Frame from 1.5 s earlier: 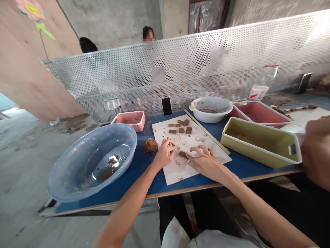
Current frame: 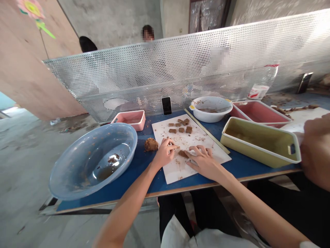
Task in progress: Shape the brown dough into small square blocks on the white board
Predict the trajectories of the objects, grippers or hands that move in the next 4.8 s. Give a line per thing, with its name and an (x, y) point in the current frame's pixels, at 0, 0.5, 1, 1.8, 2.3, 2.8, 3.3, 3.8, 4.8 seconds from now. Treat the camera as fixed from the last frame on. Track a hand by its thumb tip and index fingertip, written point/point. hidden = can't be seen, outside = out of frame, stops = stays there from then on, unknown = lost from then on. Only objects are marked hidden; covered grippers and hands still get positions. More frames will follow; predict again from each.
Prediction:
right hand: (189, 162)/(185, 154) (189, 163)/(185, 156) (193, 166)/(187, 155) (195, 160)/(195, 163) (187, 157)/(189, 160) (185, 156)/(186, 158) (184, 157)/(187, 157) (182, 156)/(184, 156) (181, 156)/(183, 156)

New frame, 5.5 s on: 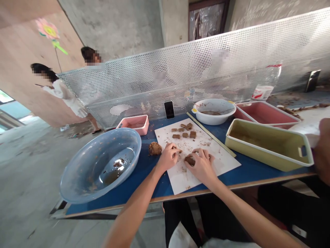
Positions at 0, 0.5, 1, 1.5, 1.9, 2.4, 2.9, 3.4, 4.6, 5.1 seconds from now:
right hand: (187, 160)/(189, 160) (187, 160)/(190, 161) (187, 160)/(190, 161) (188, 161)/(190, 159) (188, 160)/(190, 160) (188, 161)/(190, 160) (188, 161)/(190, 160) (188, 161)/(190, 159) (268, 119)/(263, 124) unknown

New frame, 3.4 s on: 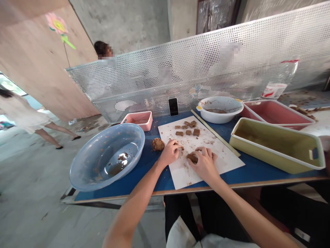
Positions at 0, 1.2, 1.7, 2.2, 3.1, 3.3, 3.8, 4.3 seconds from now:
right hand: (190, 157)/(192, 156) (277, 118)/(272, 124) unknown

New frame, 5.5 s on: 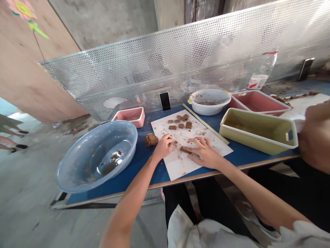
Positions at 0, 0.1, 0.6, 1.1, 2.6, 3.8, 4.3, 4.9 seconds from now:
left hand: (170, 144)/(177, 144) (170, 144)/(177, 144) (170, 144)/(177, 144) (170, 144)/(177, 144) (184, 152)/(183, 142) (185, 152)/(183, 138) (185, 152)/(182, 138) (177, 146)/(179, 141)
right hand: (190, 154)/(184, 149) (191, 154)/(187, 151) (194, 150)/(187, 145) (192, 152)/(189, 152) (190, 149)/(185, 148) unknown

